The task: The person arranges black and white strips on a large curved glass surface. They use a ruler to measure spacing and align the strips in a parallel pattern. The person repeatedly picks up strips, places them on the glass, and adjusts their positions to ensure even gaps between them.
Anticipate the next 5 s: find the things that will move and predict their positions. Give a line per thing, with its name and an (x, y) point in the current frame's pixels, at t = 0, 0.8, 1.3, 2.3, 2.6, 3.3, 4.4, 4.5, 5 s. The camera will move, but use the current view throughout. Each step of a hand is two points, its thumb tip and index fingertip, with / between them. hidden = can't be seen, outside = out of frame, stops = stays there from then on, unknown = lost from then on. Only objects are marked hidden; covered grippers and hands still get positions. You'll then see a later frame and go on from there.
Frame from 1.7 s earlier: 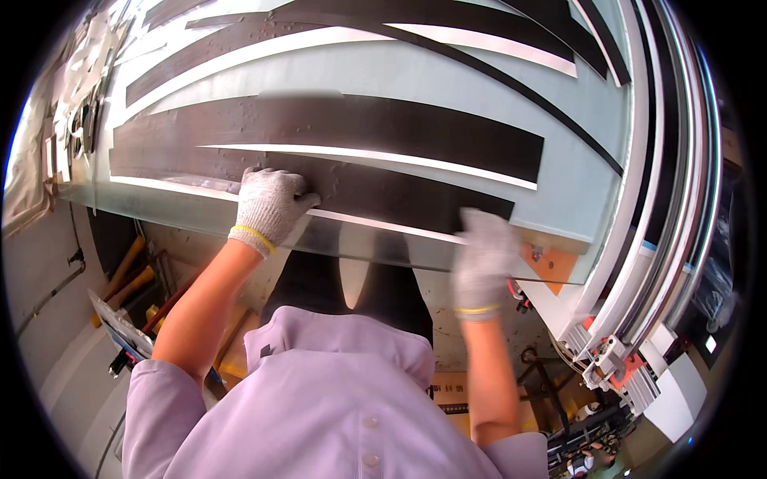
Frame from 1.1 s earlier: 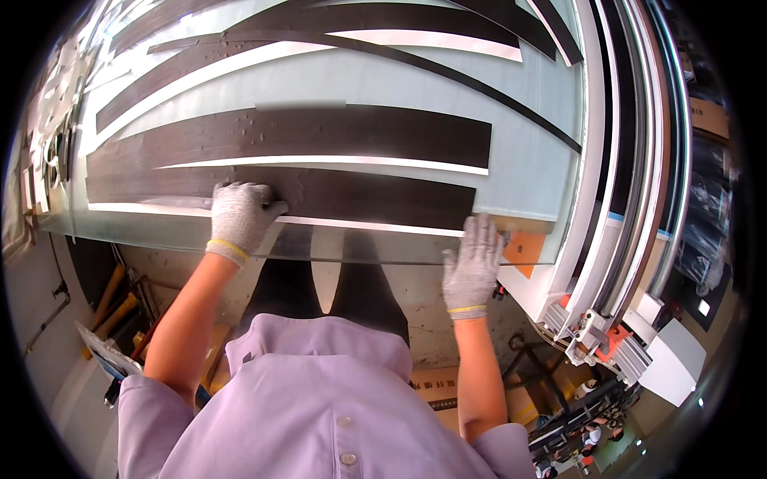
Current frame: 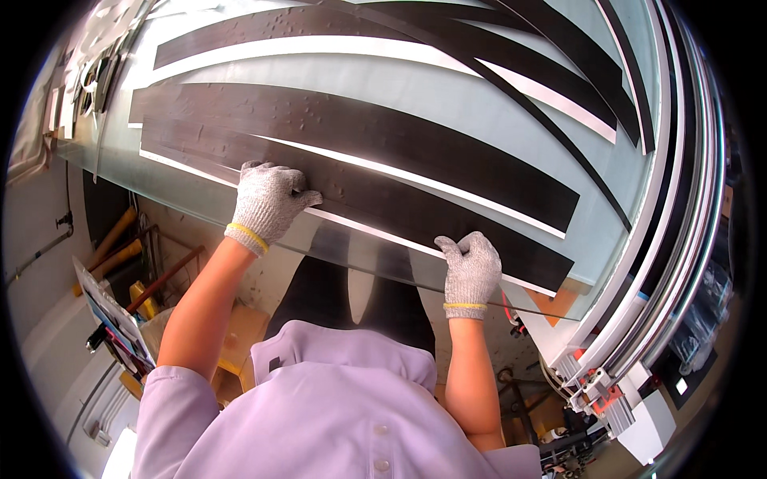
wide black strip with thin white edge: (348, 198) (298, 172) (298, 173) (297, 165) (328, 160) (306, 174) (290, 172) (296, 171) (289, 166)
left hand: (319, 196)/(298, 196) (223, 173)/(208, 170) (178, 153)/(168, 154) (162, 149)/(148, 150) (159, 158)/(152, 146) (178, 186)/(156, 157) (181, 133)/(156, 122) stops
right hand: (436, 240)/(458, 255) (356, 206)/(378, 221) (367, 212)/(384, 225) (370, 213)/(390, 225) (363, 207)/(387, 220) (353, 205)/(377, 216) (436, 122)/(469, 97) (411, 106)/(440, 79) (386, 94)/(411, 69)

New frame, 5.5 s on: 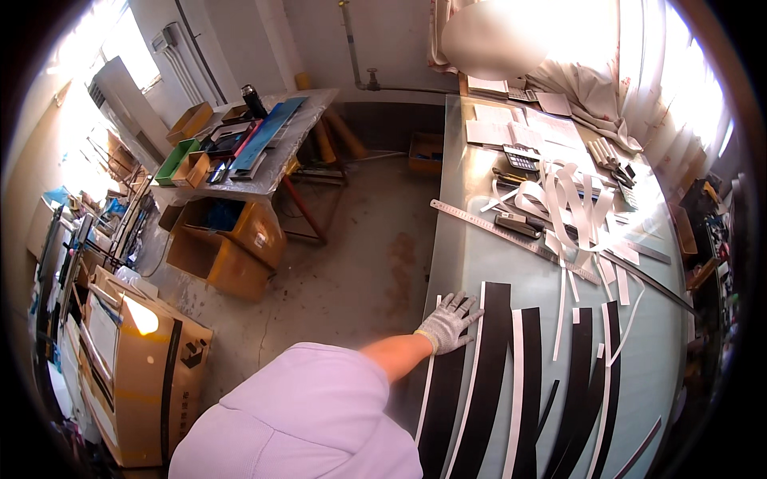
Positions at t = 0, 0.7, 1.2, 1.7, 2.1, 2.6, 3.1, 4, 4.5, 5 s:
wide black strip with thin white edge: (437, 419) (437, 419) (437, 419) (437, 419) (437, 419) (437, 419) (437, 419) (429, 425) (434, 439) (418, 463)
right hand: (479, 455)/(493, 464) (481, 456)/(493, 464) (481, 456)/(492, 464) (482, 455)/(491, 463) (482, 455)/(490, 462) (482, 456)/(489, 463) (481, 458)/(487, 465) outside (436, 464)/(457, 470) outside

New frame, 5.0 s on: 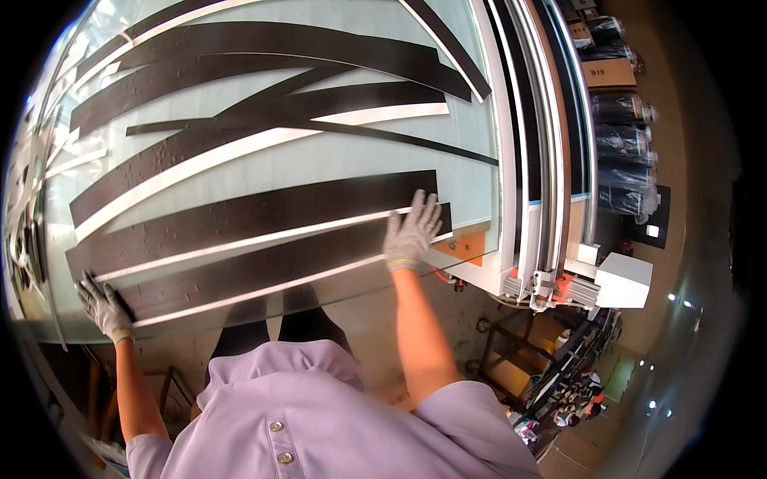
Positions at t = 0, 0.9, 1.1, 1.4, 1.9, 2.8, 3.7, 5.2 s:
wide black strip with thin white edge: (282, 266) (276, 264) (274, 280) (257, 297) (237, 220) (221, 216) stops
black strip with broad white edge: (246, 134) (246, 134) (246, 134) (246, 134) (246, 134) (244, 138) (206, 121) (217, 291)
left hand: (105, 282)/(83, 272) (136, 291)/(111, 275) (194, 326)/(172, 294) (149, 319)/(144, 300) (157, 224)/(133, 191) (177, 188)/(154, 136) (177, 202)/(163, 184) (147, 243)/(119, 220)
right hand: (392, 209)/(423, 191) (410, 238)/(430, 209) (378, 288)/(390, 252) (402, 260)/(396, 246) (358, 180)/(358, 153) (328, 146)/(321, 101) (346, 104)/(339, 92) (312, 211)/(313, 163)

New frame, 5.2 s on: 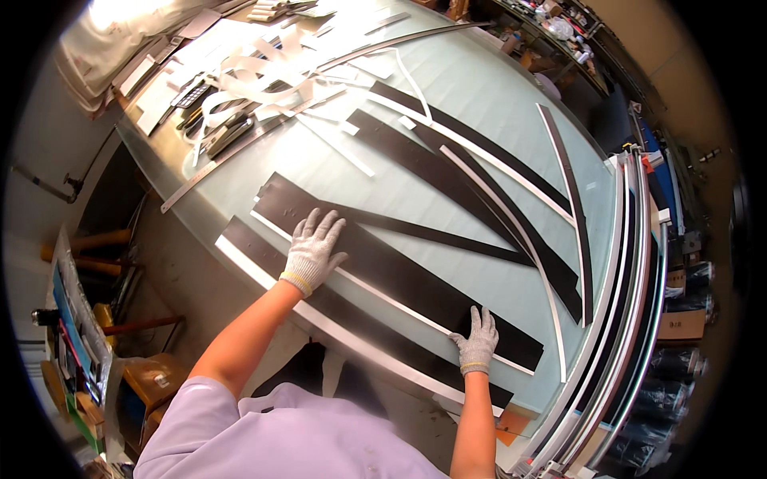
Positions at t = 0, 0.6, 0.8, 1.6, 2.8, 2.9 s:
narrow plain black strip: (425, 234) (438, 237) (437, 238) (440, 238) (446, 215) (448, 213)
left hand: (344, 257)/(342, 222) (383, 223)/(383, 191) (383, 235)/(378, 208) (382, 242)/(380, 211) (381, 198)/(389, 193) (382, 192)/(389, 186)
right hand: (450, 337)/(475, 308) (456, 322)/(479, 301) (461, 272)/(482, 250) (431, 246)/(452, 237) (487, 249)/(488, 242) (490, 251)/(491, 243)

